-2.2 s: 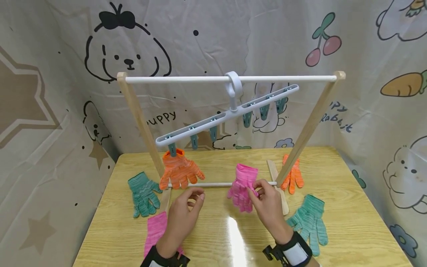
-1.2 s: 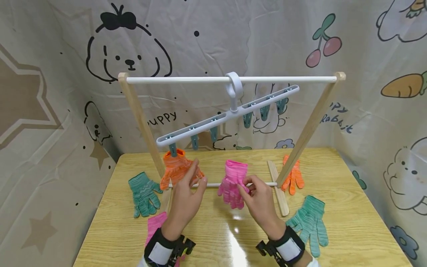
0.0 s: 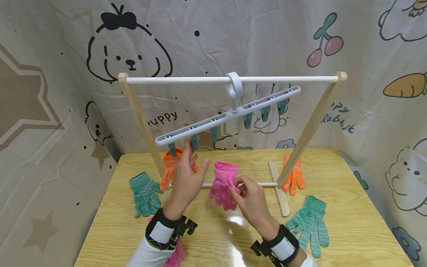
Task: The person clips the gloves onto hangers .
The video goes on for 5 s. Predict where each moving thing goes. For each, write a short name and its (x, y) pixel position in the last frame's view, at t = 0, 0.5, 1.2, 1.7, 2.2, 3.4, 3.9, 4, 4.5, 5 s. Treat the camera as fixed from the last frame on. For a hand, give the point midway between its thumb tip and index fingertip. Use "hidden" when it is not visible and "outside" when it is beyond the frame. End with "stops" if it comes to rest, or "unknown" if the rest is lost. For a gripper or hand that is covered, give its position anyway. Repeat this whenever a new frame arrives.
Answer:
pink knit glove: (224, 185) (219, 186) (213, 186) (210, 183) (208, 179) (209, 176) (209, 174) (209, 173) (210, 171) (210, 169)
pale blue hanger with teal clips: (233, 113) (233, 114) (234, 115) (237, 116) (240, 117) (243, 117) stops
left hand: (194, 145) (193, 139) (192, 137) (195, 138) (197, 136) (197, 132) stops
right hand: (226, 185) (221, 186) (216, 185) (214, 182) (212, 179) (212, 176) (213, 174) (213, 174) (213, 171) (212, 168)

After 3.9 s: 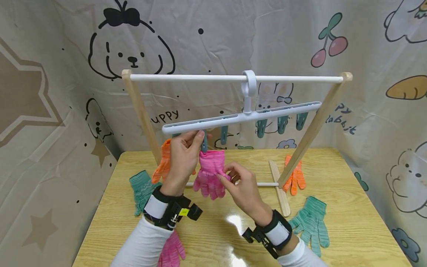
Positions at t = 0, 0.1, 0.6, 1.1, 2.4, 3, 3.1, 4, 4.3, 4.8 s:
pink knit glove: (211, 174) (212, 173) (212, 170) (212, 169) (211, 167) (210, 167) (210, 167) (210, 165) stops
left hand: (200, 130) (200, 130) (201, 131) (202, 131) (200, 132) (199, 133) (199, 133) (197, 139) (196, 143) (198, 152)
right hand: (215, 173) (215, 174) (215, 170) (215, 168) (212, 165) (211, 165) (211, 165) (212, 164) stops

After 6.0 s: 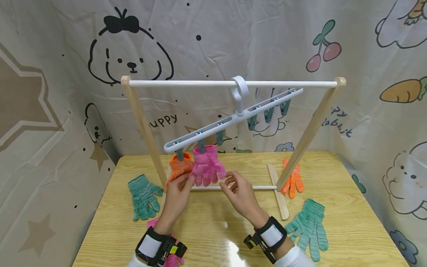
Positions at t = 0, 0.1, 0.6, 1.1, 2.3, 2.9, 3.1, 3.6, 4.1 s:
left hand: (191, 172) (190, 174) (186, 185) (186, 197) (193, 220) (196, 228) (197, 229) (201, 230) (205, 229)
right hand: (217, 178) (218, 180) (220, 190) (224, 201) (235, 222) (239, 227) (241, 228) (247, 226) (255, 221)

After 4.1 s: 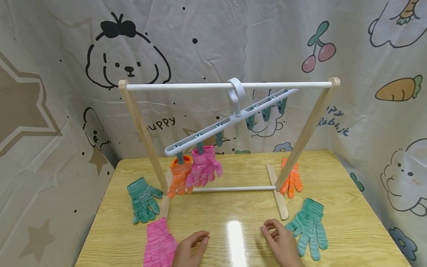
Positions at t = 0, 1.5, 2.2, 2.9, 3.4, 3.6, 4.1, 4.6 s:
left hand: (205, 231) (184, 218) (163, 217) (151, 222) (147, 226) (149, 229) (150, 235) (151, 240)
right hand: (255, 222) (239, 224) (217, 226) (203, 236) (198, 244) stops

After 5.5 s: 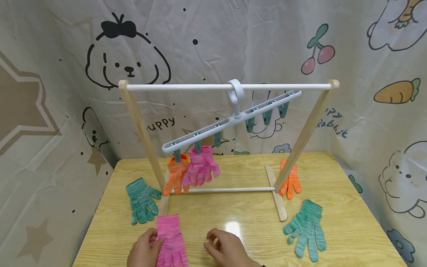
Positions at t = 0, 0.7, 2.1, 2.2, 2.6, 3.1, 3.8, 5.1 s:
pink knit glove: (171, 242) (189, 237) (210, 218) (211, 217) (216, 210) (222, 205) (226, 196) (224, 183)
left hand: (162, 233) (179, 230) (199, 211) (200, 210) (205, 203) (210, 198) (212, 189) (211, 178)
right hand: (202, 238) (214, 225) (225, 205) (226, 203) (228, 196) (231, 181) (223, 154) (213, 135)

